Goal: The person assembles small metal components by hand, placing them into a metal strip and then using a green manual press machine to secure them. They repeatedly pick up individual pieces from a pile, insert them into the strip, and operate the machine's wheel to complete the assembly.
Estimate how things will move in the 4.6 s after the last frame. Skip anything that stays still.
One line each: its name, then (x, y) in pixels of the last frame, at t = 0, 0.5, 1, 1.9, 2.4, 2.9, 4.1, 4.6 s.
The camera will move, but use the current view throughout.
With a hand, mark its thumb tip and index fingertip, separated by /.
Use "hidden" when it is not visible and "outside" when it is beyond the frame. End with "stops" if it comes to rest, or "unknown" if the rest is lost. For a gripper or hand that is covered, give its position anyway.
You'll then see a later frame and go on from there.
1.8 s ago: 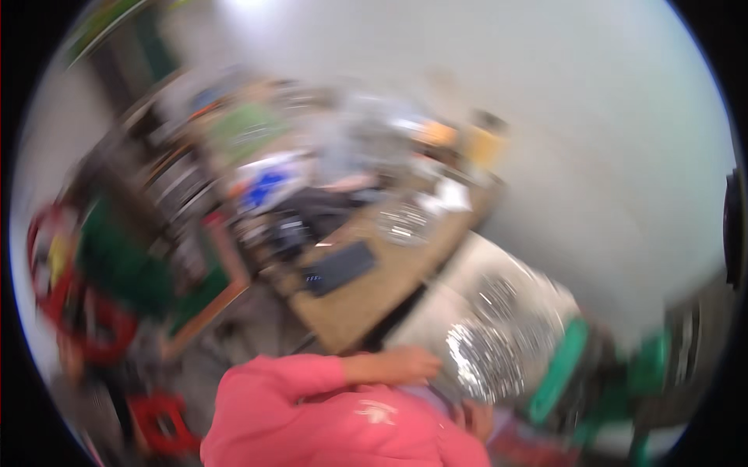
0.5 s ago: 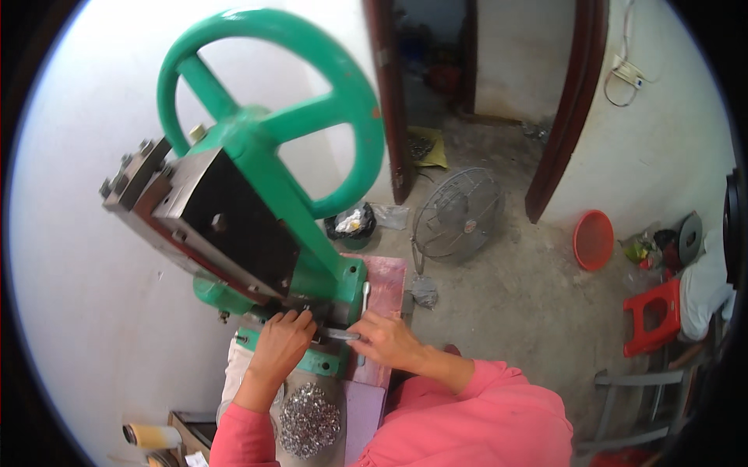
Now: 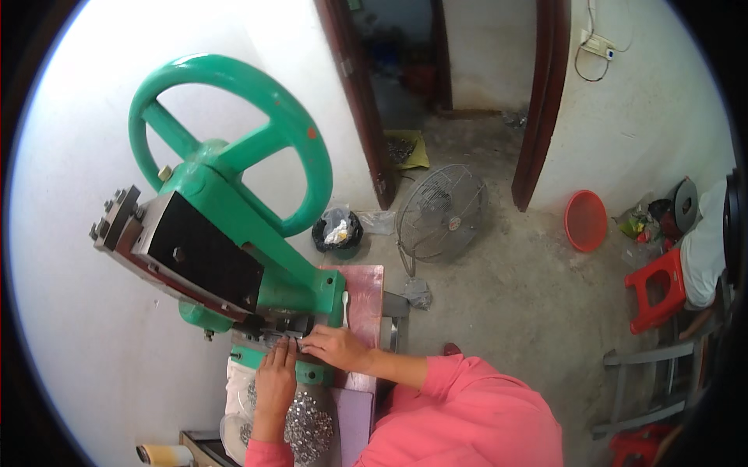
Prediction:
slotted metal strip: (288, 340) (297, 332) (301, 332) (299, 345) (295, 337) (281, 326) (283, 327) (306, 345)
flat dark metal cover bar: (292, 336) (297, 329) (301, 329) (299, 341) (294, 333) (281, 323) (283, 325) (305, 341)
green press handwheel: (230, 146) (230, 146) (230, 146) (328, 109) (359, 71) (363, 60) (360, 98) (352, 91)
left hand: (289, 363)/(291, 342) (308, 359)/(300, 336) (314, 356)/(304, 336) (326, 351)/(272, 338) (315, 341)/(269, 332) (301, 331)/(259, 325) (302, 329)/(259, 323) (329, 349)/(282, 339)
right hand: (306, 351)/(305, 342) (303, 315)/(300, 311) (296, 308)/(301, 304) (346, 147)/(356, 123) (291, 37)/(300, 30) (273, 26)/(284, 15) (321, 83)/(336, 63) (285, 60)/(308, 58)

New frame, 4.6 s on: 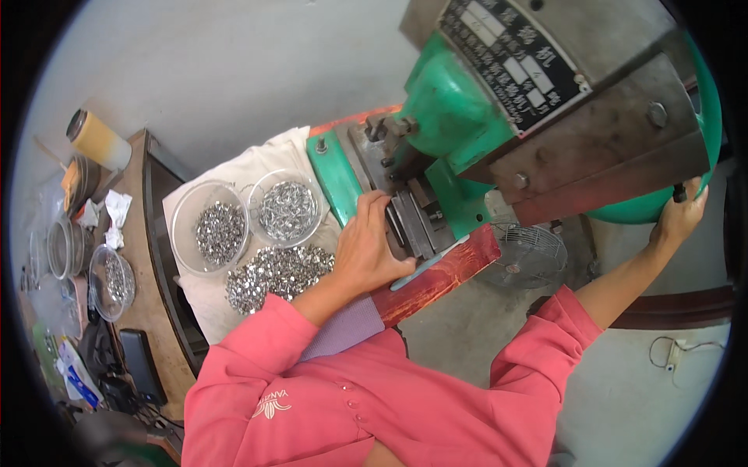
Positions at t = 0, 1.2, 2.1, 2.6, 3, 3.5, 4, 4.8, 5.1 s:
slotted metal strip: (397, 229) (404, 231) (440, 250) (332, 345) (298, 346) (293, 346) (293, 344) (280, 376) (257, 367)
flat dark metal cover bar: (402, 226) (418, 230) (437, 257) (310, 355) (272, 352) (313, 334) (332, 319) stops
green press handwheel: (660, 201) (632, 179) stops
left hand: (406, 256)/(387, 196) (402, 268)/(392, 192) (383, 290)/(382, 264) (308, 352)/(315, 336) (280, 354)/(284, 342) (285, 364)/(276, 339) (283, 364)/(276, 344) (271, 366)/(290, 363) (239, 371)/(258, 364)
right hand: (696, 162)/(686, 164) (428, 211)/(426, 213) (448, 285)/(457, 287) (354, 346)/(356, 345) (307, 350)/(302, 330) (348, 330)/(343, 316) (342, 331)/(338, 314) (298, 371)/(276, 361) (277, 344)/(268, 337)

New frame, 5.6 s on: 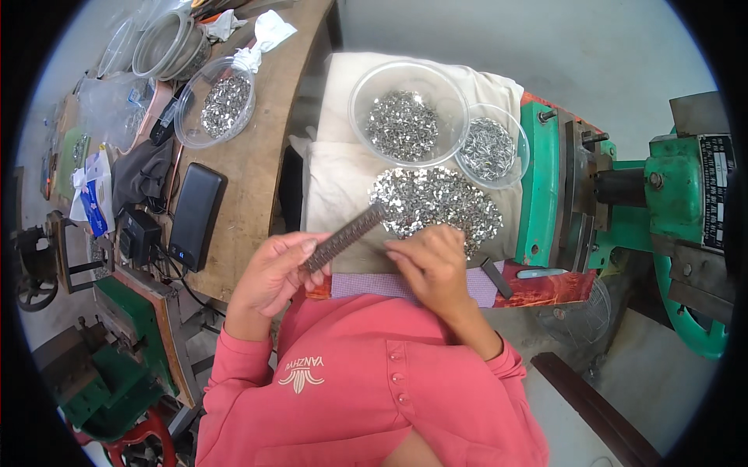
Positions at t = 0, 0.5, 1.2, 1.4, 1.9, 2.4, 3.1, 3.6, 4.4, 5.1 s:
slotted metal strip: (344, 238) (394, 94) (369, 157) (378, 131) (413, 72) (400, 287) (406, 284) stops
left hand: (310, 237)/(333, 233) (373, 112)/(380, 94) (329, 165)/(357, 160) (345, 145)/(368, 134) (396, 103)/(399, 86) (385, 283)/(392, 288) (357, 269)/(365, 262) (402, 250)/(402, 245) (381, 290)/(378, 273) (384, 286)/(381, 273)
right hand: (395, 253)/(393, 245) (363, 263)/(358, 253) (371, 266)/(373, 262) (407, 247)/(410, 243) (515, 165)/(519, 155) (418, 296)/(419, 277) (437, 285)/(440, 274) (478, 287)/(483, 278) (448, 303)/(447, 292) (429, 278)/(429, 271)

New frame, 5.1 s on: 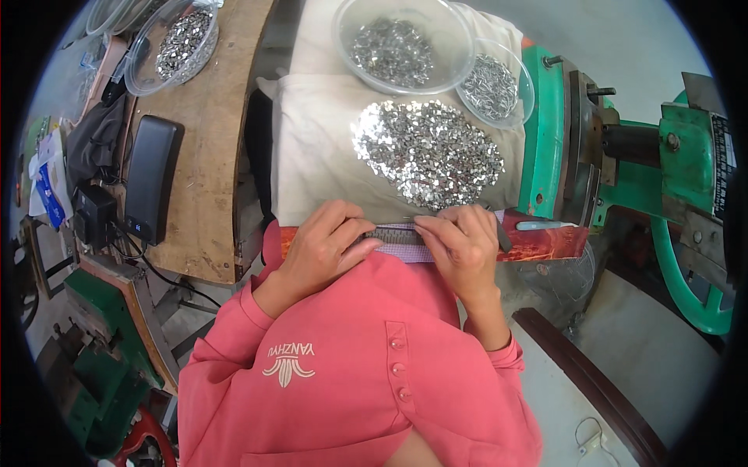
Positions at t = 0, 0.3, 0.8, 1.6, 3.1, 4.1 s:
left hand: (371, 241)/(367, 226) (382, 210)/(381, 200) (382, 202)/(381, 197) (382, 203)/(381, 195) (370, 205)/(362, 198) (368, 242)/(364, 236)
right hand: (422, 229)/(423, 220) (414, 225)/(414, 221) (480, 172)/(487, 166) (427, 201)/(426, 187) (398, 196)/(399, 189) (403, 226)/(403, 217)

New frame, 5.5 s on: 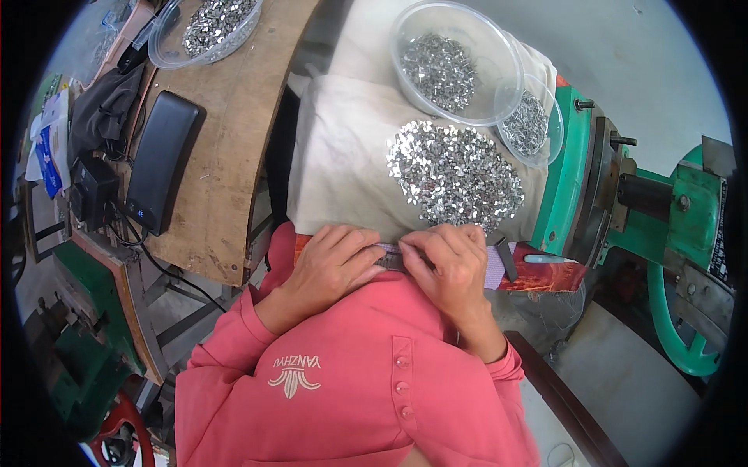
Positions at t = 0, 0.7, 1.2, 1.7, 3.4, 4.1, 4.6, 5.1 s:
left hand: (376, 271)/(377, 250) (389, 264)/(382, 254) (384, 267)/(380, 253) (380, 268)/(383, 248) (385, 270)/(385, 249) (380, 267)/(385, 248) (378, 275)/(378, 256) (380, 268)/(378, 261)
right hand: (408, 242)/(410, 241) (412, 224)/(414, 216) (416, 225)/(415, 217) (402, 262)/(405, 256) (416, 237)/(418, 230) (401, 263)/(406, 257) (416, 252)/(418, 247) (403, 271)/(406, 267)

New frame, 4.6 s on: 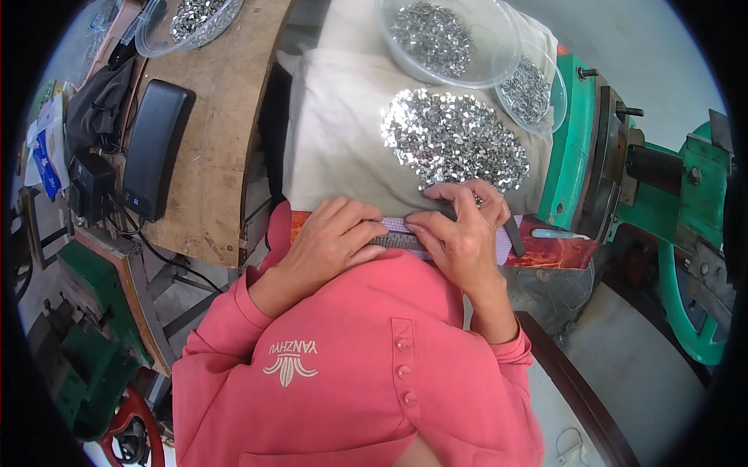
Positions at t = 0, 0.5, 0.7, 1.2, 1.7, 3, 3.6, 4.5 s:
slotted metal strip: (397, 239) (398, 238) (397, 239) (406, 240) (412, 241) (406, 240) (408, 240) (417, 241)
left hand: (379, 251)/(378, 232) (382, 244)/(379, 237) (382, 251)/(379, 230) (390, 253)/(385, 239) (392, 250)/(387, 238) (391, 251)/(390, 232) (394, 251)/(392, 232) (397, 247)/(395, 235)
right hand: (418, 227)/(420, 222) (405, 247)/(408, 243) (419, 211)/(421, 205) (411, 178)/(412, 170) (422, 188)/(427, 182) (425, 203)/(426, 196) (440, 214)/(443, 205) (430, 203)/(433, 198)

